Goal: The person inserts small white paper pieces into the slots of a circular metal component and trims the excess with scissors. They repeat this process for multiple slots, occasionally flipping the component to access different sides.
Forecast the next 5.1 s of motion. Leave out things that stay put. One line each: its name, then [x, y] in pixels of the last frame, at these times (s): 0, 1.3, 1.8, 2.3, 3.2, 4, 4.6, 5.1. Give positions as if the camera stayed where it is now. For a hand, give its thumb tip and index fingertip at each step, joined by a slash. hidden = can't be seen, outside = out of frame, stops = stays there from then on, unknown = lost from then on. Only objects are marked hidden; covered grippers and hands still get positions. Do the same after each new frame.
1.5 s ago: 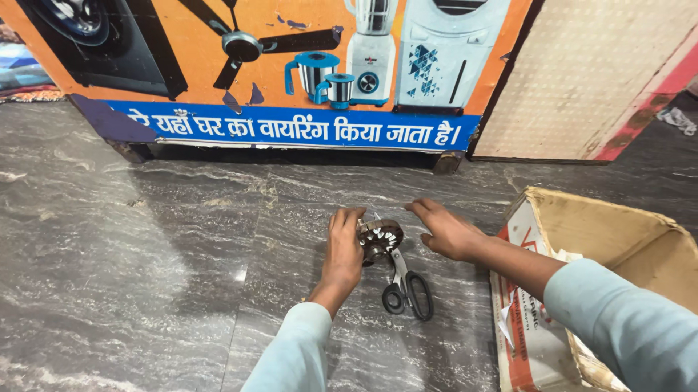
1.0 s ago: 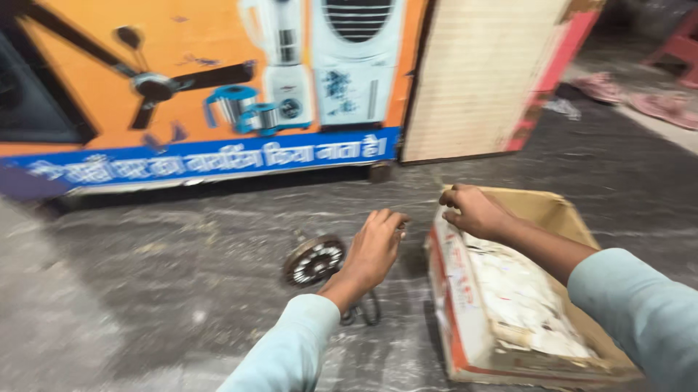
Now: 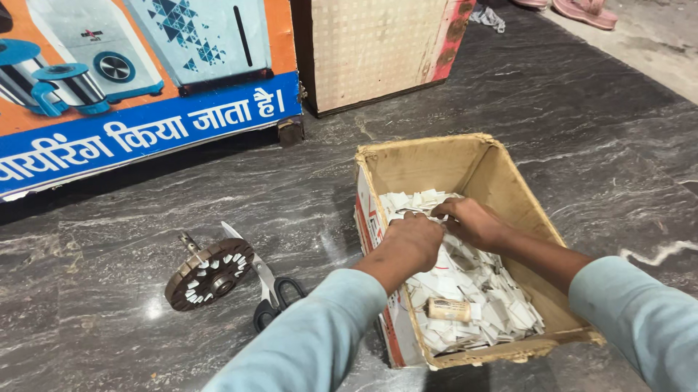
small white paper piece: [438, 217] [417, 186] [292, 195] [158, 267] [151, 278] [175, 270] stops
left hand: [425, 247]/[429, 236] [403, 182]/[401, 182] [278, 194]/[279, 194] [94, 298]/[98, 281] [149, 291]/[144, 273] [168, 289]/[165, 269] [174, 286]/[169, 266] [175, 287]/[168, 271]
right hand: [444, 225]/[429, 214] [423, 186]/[415, 186] [308, 197]/[303, 197] [165, 265]/[164, 260] [159, 289]/[149, 269] [182, 279]/[174, 260] stops

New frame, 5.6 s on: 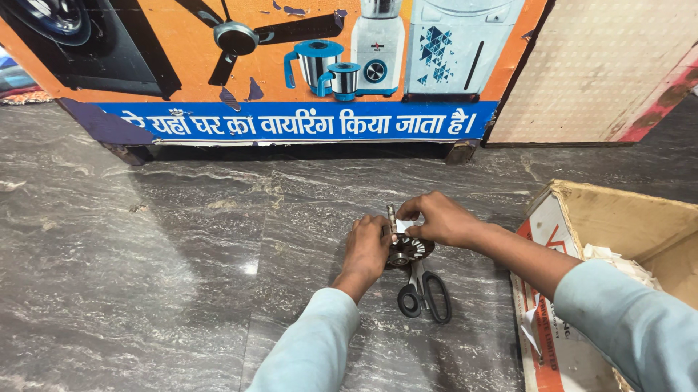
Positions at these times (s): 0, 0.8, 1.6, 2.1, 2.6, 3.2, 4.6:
round slotted metal stator: [404, 245] [380, 246] stops
small white paper piece: [405, 226] [406, 219] [409, 226] [400, 225] [384, 245] [379, 244] [393, 248]
left hand: [394, 238]/[388, 226] [366, 228]/[367, 222] [404, 226]/[398, 224] [394, 223]/[390, 223] [381, 244]/[380, 234] [379, 247]/[379, 241] [382, 251]/[384, 243]
right hand: [409, 234]/[400, 216] [406, 217]/[398, 214] [412, 221]/[409, 222] [419, 236]/[416, 233] [423, 305]/[433, 289] [403, 295]/[428, 295] [401, 250]/[399, 242]

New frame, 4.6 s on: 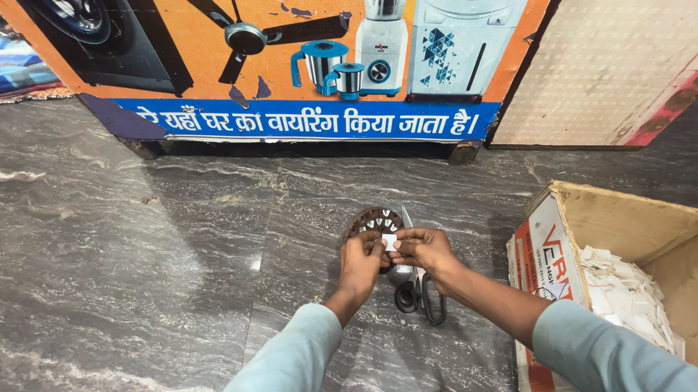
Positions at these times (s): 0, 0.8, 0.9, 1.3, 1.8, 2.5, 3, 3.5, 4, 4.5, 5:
small white paper piece: [389, 242] [381, 231] [379, 230] [373, 229] [376, 207] [366, 208] hidden hidden hidden [366, 206] [357, 211]
left hand: [379, 244]/[381, 237] [374, 234]/[374, 226] [373, 231]/[373, 223] [367, 226]/[369, 220] [360, 210]/[355, 196] [363, 212]/[356, 210] [366, 211]/[359, 209] [368, 211]/[361, 209] [366, 209]/[359, 209] [363, 213]/[355, 210] [354, 218]/[350, 210]
right hand: [398, 244]/[396, 236] [390, 243]/[383, 223] [388, 244]/[381, 220] [381, 235]/[377, 228] [379, 212]/[380, 215] [370, 208]/[370, 205] [372, 204]/[375, 205] [373, 206]/[375, 205] [371, 202]/[371, 201] [368, 207]/[369, 203] [358, 213]/[357, 207]

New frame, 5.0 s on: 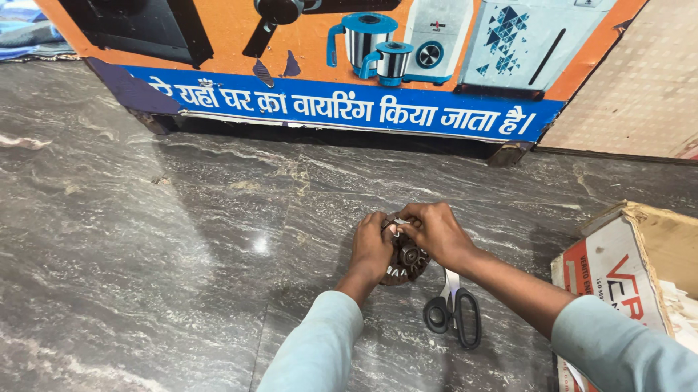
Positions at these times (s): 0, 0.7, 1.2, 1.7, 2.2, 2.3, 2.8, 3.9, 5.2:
round slotted metal stator: [401, 252] [410, 259] [412, 258] [415, 258] [415, 256] [414, 257] [414, 256] [415, 260] [423, 259]
small white paper piece: [399, 222] [409, 226] [412, 225] [417, 224] [416, 226] [415, 226] [413, 229] [407, 228] [417, 230]
left hand: [391, 227]/[386, 218] [402, 232]/[397, 225] [403, 232]/[399, 224] [408, 231]/[401, 222] [407, 232]/[402, 221] [407, 232]/[402, 221] [402, 232]/[398, 219] [404, 235]/[394, 226] [417, 237]/[409, 223]
right hand: [401, 226]/[399, 217] [412, 230]/[409, 223] [417, 227]/[412, 220] [419, 233]/[415, 217] [416, 230]/[413, 221] [415, 229]/[411, 220] [414, 244]/[403, 209] [411, 231]/[405, 215] [434, 234]/[432, 213]

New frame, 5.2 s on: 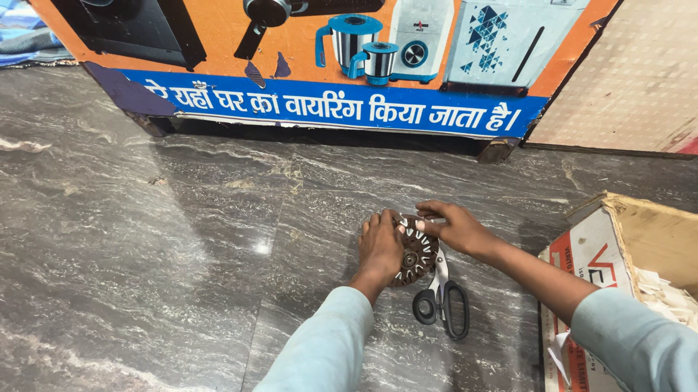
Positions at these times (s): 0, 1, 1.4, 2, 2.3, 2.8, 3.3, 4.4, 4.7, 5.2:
round slotted metal stator: [408, 250] [406, 260] stops
small white paper piece: [402, 223] [404, 229] [402, 230] [401, 231] [401, 231] [402, 230] [404, 230] [396, 236] stops
left hand: [403, 229]/[395, 216] [401, 235]/[394, 221] [400, 237]/[389, 225] [398, 239]/[384, 232] [400, 239]/[387, 233] [399, 237]/[390, 228] [401, 235]/[393, 228] [398, 242]/[384, 234] stops
right hand: [419, 226]/[417, 207] [409, 228]/[402, 221] [409, 235]/[404, 221] [406, 237]/[402, 222] [406, 237]/[402, 222] [403, 238]/[402, 221] [408, 236]/[403, 221] [406, 236]/[407, 230] [410, 233]/[412, 229] [410, 235]/[414, 229]

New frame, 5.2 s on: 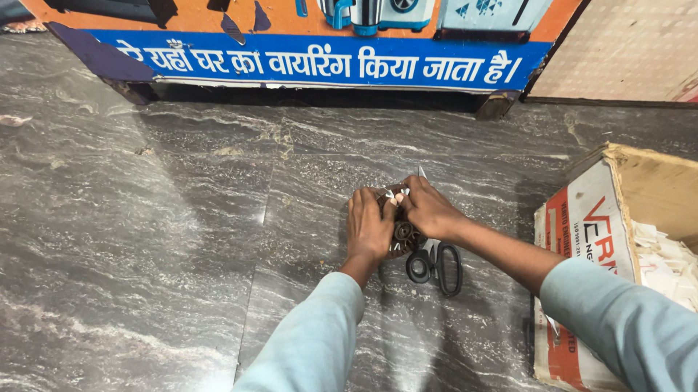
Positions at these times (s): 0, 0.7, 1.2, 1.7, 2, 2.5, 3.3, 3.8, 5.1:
right hand: [399, 194]/[404, 188] [400, 197]/[404, 188] [398, 198]/[405, 187] [403, 201]/[406, 185] [400, 201]/[405, 186] [396, 202]/[409, 189] [390, 203]/[389, 189] [405, 198]/[401, 185] [426, 245]/[450, 234]

